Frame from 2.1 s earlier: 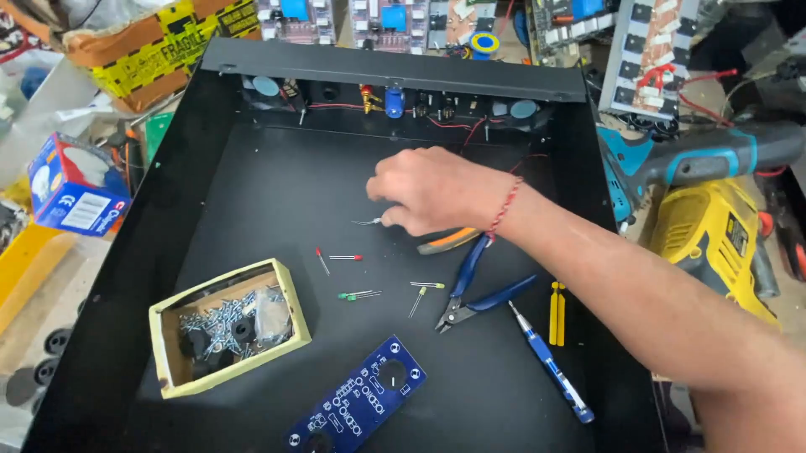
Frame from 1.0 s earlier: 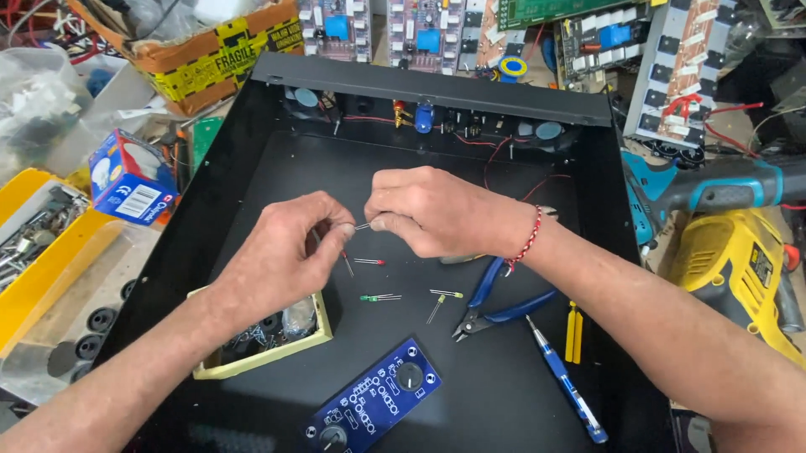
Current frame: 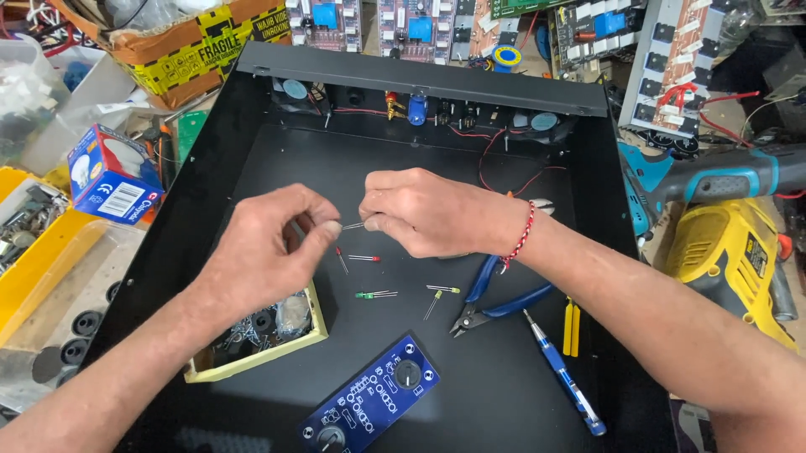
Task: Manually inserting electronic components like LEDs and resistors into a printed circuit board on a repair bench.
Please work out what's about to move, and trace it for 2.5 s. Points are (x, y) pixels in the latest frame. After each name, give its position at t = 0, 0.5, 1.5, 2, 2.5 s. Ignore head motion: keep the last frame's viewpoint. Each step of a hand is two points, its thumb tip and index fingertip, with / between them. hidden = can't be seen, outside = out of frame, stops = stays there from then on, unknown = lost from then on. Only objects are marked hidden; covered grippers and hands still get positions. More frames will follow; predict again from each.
left hand: (323, 228)/(335, 227) (329, 239)/(342, 248) (331, 235)/(340, 244) (341, 252)/(346, 255) (329, 245)/(334, 250)
right hand: (374, 211)/(368, 225) (377, 221)/(371, 240) (369, 228)/(362, 232) (373, 228)/(372, 242) (416, 219)/(416, 217)

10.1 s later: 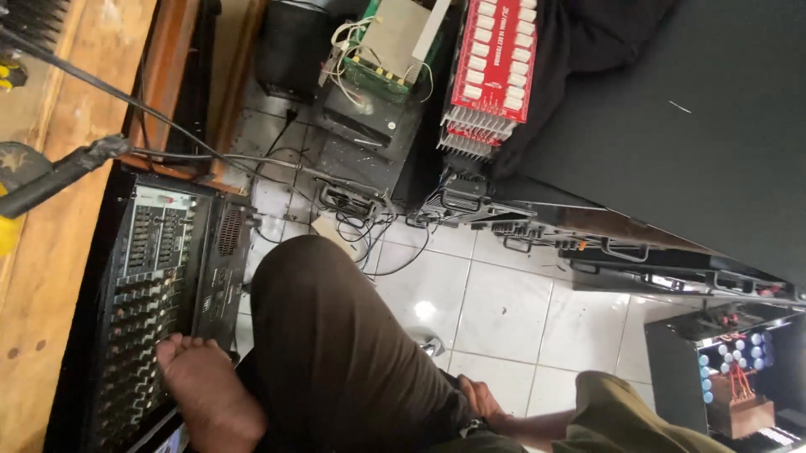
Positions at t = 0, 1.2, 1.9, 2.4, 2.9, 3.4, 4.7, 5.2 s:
left hand: (182, 348)/(183, 342) outside unknown

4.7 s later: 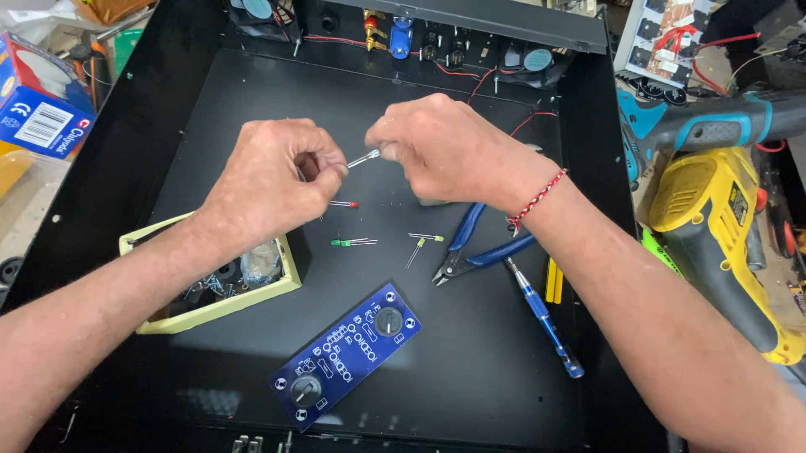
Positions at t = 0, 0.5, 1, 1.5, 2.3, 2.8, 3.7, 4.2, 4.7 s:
blue circuit board with two knobs: (345, 356) (345, 356) (345, 356) (345, 356) (319, 261) (314, 176) (271, 122) (296, 141) (336, 203)
clear LED: (364, 157) (368, 164) (374, 193) (374, 191) hidden hidden hidden hidden hidden
red LED: (346, 204) (346, 204) (346, 204) (346, 204) hidden hidden (345, 206) (337, 146) (383, 227)
left hand: (328, 173)/(341, 178) (311, 161)/(313, 174) (327, 207)/(311, 216) (301, 193)/(290, 201) (318, 152)/(309, 189) (325, 96)/(361, 177) (267, 51)/(324, 144) (263, 66)/(356, 164) (287, 134)/(386, 221)
right hand: (387, 147)/(383, 160) (392, 159)/(392, 169) (390, 187)/(414, 191) (400, 367)/(343, 306) (384, 243)/(354, 209) (369, 167)/(340, 101) (360, 203)/(364, 203) (366, 171)/(347, 163) (422, 271)/(412, 263)

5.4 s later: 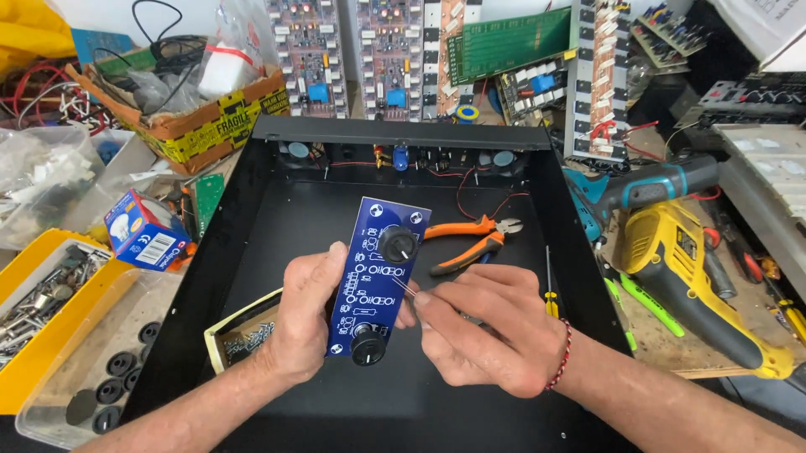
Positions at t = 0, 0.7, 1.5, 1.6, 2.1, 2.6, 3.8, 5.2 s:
blue circuit board with two knobs: (378, 277) (377, 277) (377, 279) (378, 279) (379, 279) (378, 279) (375, 271) (336, 229)
red LED: (405, 288) (405, 281) (398, 281) (398, 281) (398, 279) (400, 277) (400, 271) (360, 227)
left hand: (340, 243)/(404, 300) (341, 244)/(402, 287) (344, 246)/(400, 290) (344, 247)/(400, 290) (349, 253)/(400, 287) (349, 253)/(400, 289) (353, 239)/(396, 258) (311, 202)/(358, 227)
right hand: (434, 317)/(427, 301) (433, 293)/(423, 290) (426, 295)/(418, 292) (425, 295)/(416, 290) (420, 294)/(417, 289) (420, 292)/(420, 287) (432, 278)/(426, 266) (370, 298)/(353, 285)

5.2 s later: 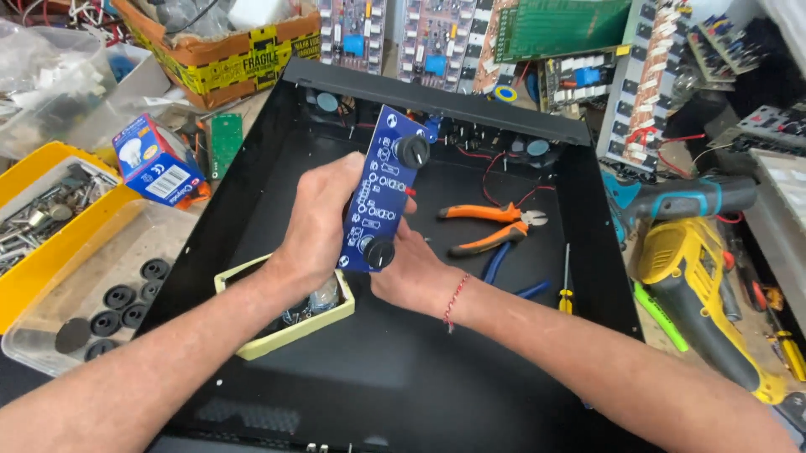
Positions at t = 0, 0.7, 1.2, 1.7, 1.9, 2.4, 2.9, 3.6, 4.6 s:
blue circuit board with two knobs: (382, 189) (410, 225) (412, 229) (415, 234) (421, 236) (418, 235) (427, 238) (422, 227) (428, 241)
red LED: (409, 191) (435, 227) (438, 232) (442, 237) (447, 242) (442, 237) (447, 243) hidden hidden
red LED: hidden (437, 269) (434, 271) (449, 279) (458, 279) (462, 268) (457, 253) (449, 244) (449, 246)
left hand: (361, 156)/(402, 191) (391, 185)/(426, 222) (389, 190)/(429, 220) (395, 195)/(433, 229) (399, 202)/(436, 221) (399, 207)/(432, 213) (409, 215)/(438, 218) (402, 203)/(425, 213) (409, 211)/(439, 233)
right hand: (383, 268)/(368, 252) (450, 277)/(458, 267) (459, 277)/(461, 271) (484, 281)/(477, 291) (479, 287)/(480, 292) (486, 259)/(463, 262) (468, 255)/(466, 268) (464, 258)/(456, 262) (466, 258)/(458, 257)

